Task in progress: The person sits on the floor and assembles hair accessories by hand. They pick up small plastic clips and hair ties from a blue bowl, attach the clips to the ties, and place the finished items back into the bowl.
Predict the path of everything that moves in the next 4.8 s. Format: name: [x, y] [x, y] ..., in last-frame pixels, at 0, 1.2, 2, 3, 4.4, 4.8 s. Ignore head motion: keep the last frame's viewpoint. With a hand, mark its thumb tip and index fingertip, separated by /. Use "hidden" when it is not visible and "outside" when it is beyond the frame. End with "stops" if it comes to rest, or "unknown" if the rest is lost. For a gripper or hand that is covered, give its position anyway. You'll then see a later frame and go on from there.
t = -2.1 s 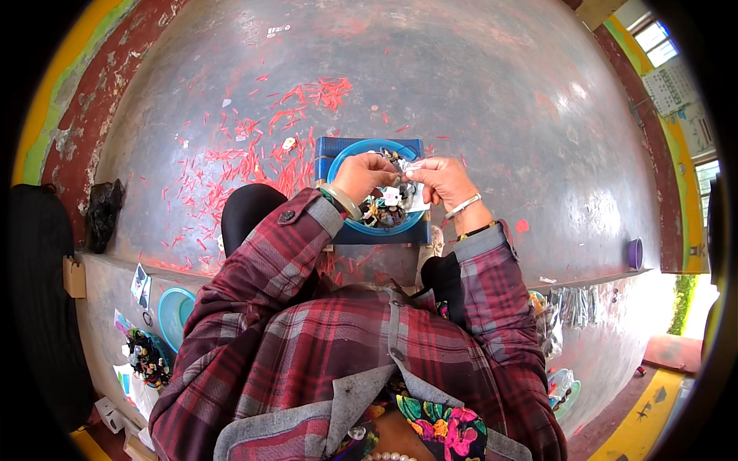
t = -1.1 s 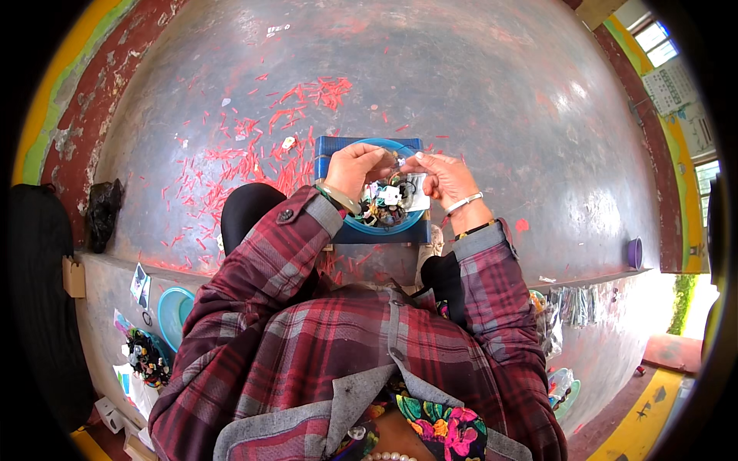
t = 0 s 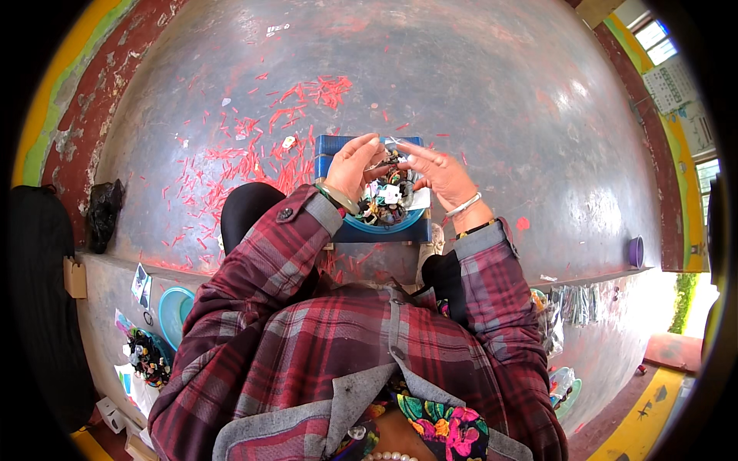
small clear plastic bag: [392, 154] [389, 166] [390, 163] [399, 166] [357, 130] [364, 137]
teal hair ties on pink-white card: hidden hidden hidden hidden [388, 192] [424, 153]
red adhesive backing strip: hidden hidden [409, 149] [406, 152] [360, 121] [366, 127]
left hand: [370, 141]/[378, 138] [371, 142]/[380, 147] [371, 155]/[377, 160] [390, 161]/[395, 160] [354, 129]/[355, 134] [359, 136]/[358, 140]
right hand: [412, 158]/[401, 147] [391, 194]/[381, 179] [412, 166]/[403, 157] [409, 173]/[402, 167] [397, 190]/[400, 185] [434, 145]/[434, 143]

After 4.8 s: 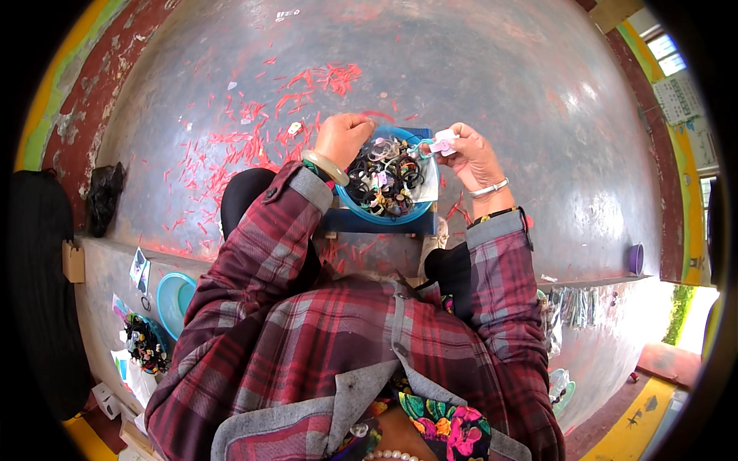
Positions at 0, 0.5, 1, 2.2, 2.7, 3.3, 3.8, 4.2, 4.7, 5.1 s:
small clear plastic bag: [375, 124] [394, 153] [398, 159] [405, 170] [404, 169] [410, 172] [408, 172] [406, 165] [409, 160] [414, 159]
teal hair ties on pink-white card: [437, 144] [441, 146] [424, 149] [420, 160] [412, 155] [415, 164] [409, 171] [406, 157] [412, 152] [418, 142]
red adhesive backing strip: [378, 115] [397, 144] [403, 152] [407, 159] [406, 157] [405, 154] [409, 158] [406, 136] [410, 129] [429, 118]
left hand: [370, 124]/[369, 128] [389, 153]/[384, 157] [397, 160]/[395, 162] [400, 162]/[402, 159] [404, 161]/[405, 164] [399, 155]/[405, 161] [402, 158]/[408, 162] [394, 138]/[404, 151] [400, 136]/[405, 147] [415, 164]/[415, 161]
right hand: [448, 137]/[448, 135] [460, 139]/[457, 138] [437, 142]/[437, 139] [423, 166]/[424, 161] [409, 175]/[406, 172] [430, 158]/[430, 154] [419, 168]/[417, 162] [416, 156]/[414, 144] [428, 140]/[420, 142] [438, 132]/[429, 130]

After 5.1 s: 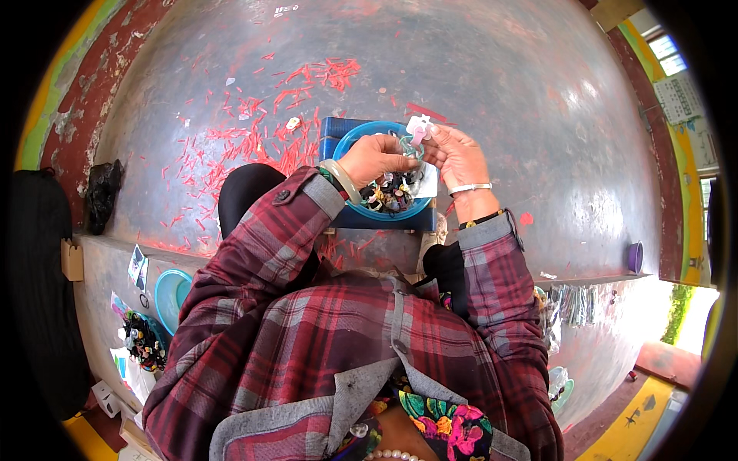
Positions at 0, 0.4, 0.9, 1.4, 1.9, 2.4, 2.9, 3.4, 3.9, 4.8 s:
teal hair ties on pink-white card: [416, 137] [414, 140] [413, 143] [412, 147] [412, 153] [410, 156] [412, 156] [409, 154] [411, 154] hidden
red adhesive backing strip: [428, 113] [426, 117] [419, 119] [412, 126] [415, 134] [411, 135] [406, 132] [407, 130] [409, 131] [406, 141]
left hand: [413, 159]/[413, 157] [411, 164]/[411, 158] [409, 160]/[410, 156] [405, 143]/[408, 141] [399, 134]/[410, 138] [395, 133]/[407, 136] [396, 138]/[406, 135] [394, 133]/[405, 132] [394, 134]/[401, 134] [403, 154]/[407, 146]
right hand: [436, 127]/[427, 126] [428, 133]/[423, 132] [425, 135]/[420, 135] [423, 137]/[416, 136] [420, 143]/[418, 140] [417, 144]/[418, 143] [421, 139]/[418, 140] [423, 138]/[419, 136] [430, 131]/[422, 139] [413, 151]/[414, 143]

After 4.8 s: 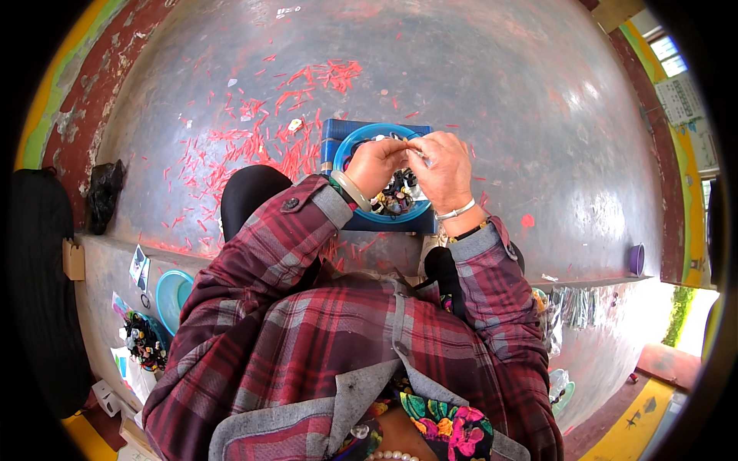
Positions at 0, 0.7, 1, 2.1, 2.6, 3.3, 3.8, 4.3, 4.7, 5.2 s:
red adhesive backing strip: [407, 143] hidden hidden hidden hidden [430, 147] [478, 146] [489, 155] [500, 151] [514, 147]
left hand: [404, 156]/[408, 148] [403, 159]/[407, 157] [403, 159]/[407, 157] [402, 159]/[407, 155] [402, 160]/[409, 155] [398, 148]/[407, 147] [387, 139]/[397, 139] [390, 142]/[399, 143] stops
right hand: [414, 153]/[414, 145] [413, 153]/[415, 152] [412, 153]/[416, 153] [415, 155]/[416, 152] [417, 155]/[418, 154] [444, 141]/[443, 140] [487, 139]/[486, 139] [496, 153]/[498, 154] [502, 160]/[501, 149] [520, 144]/[512, 146]

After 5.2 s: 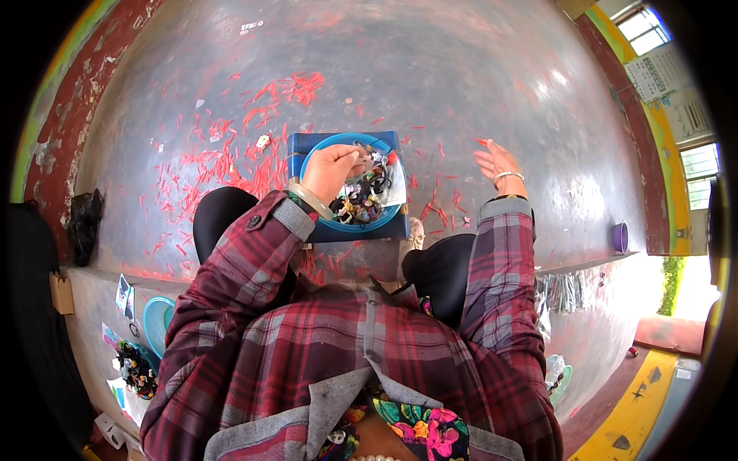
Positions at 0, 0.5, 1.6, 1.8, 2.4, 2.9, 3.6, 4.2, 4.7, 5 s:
small clear plastic bag: [363, 163] [364, 161] [374, 170] stops
teal hair ties on pink-white card: [362, 161] [363, 160] [374, 160] [376, 162] [378, 167] [373, 167] [374, 172] [373, 173] [374, 166] [372, 164]
right hand: [487, 140]/[480, 142] [490, 137]/[479, 151] [386, 150]/[383, 146] [386, 151]/[383, 147] [385, 154]/[379, 147] [389, 153]/[381, 151] [389, 160]/[378, 157] [375, 153]/[376, 152] [385, 149]/[385, 157] [389, 143]/[387, 151]

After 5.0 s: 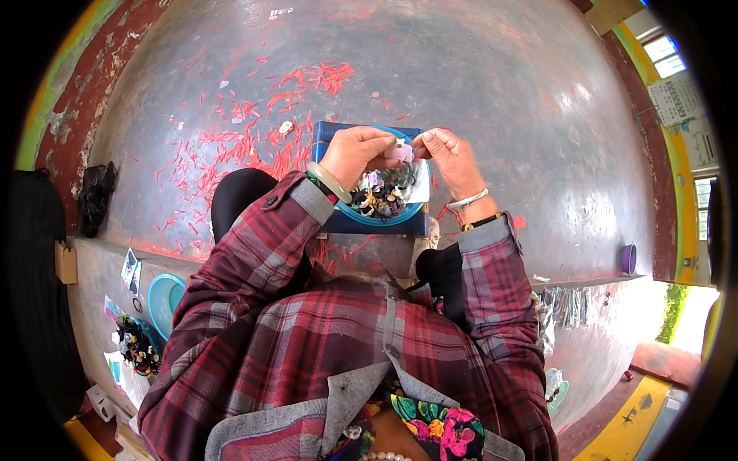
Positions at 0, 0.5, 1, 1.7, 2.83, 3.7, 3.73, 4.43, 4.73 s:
small clear plastic bag: [399, 167] [398, 172] [403, 164] [402, 165] [138, 276] [180, 298] stops
teal hair ties on pink-white card: [400, 159] [399, 166] [408, 160] [405, 161] [141, 278] [180, 298] stops
left hand: [389, 137]/[396, 141] [396, 146]/[403, 151] [394, 140]/[401, 142] [395, 144]/[403, 153] [131, 271]/[135, 263] [167, 284]/[162, 284] [163, 277]/[158, 275] [173, 247]/[171, 236] [183, 248]/[180, 234]
right hand: [420, 140]/[416, 148] [407, 155]/[410, 159] [422, 149]/[419, 151] [422, 144]/[419, 153] [406, 115]/[405, 130] [434, 117]/[432, 128] [437, 116]/[435, 127] [439, 153]/[442, 160] [439, 173]/[446, 178]

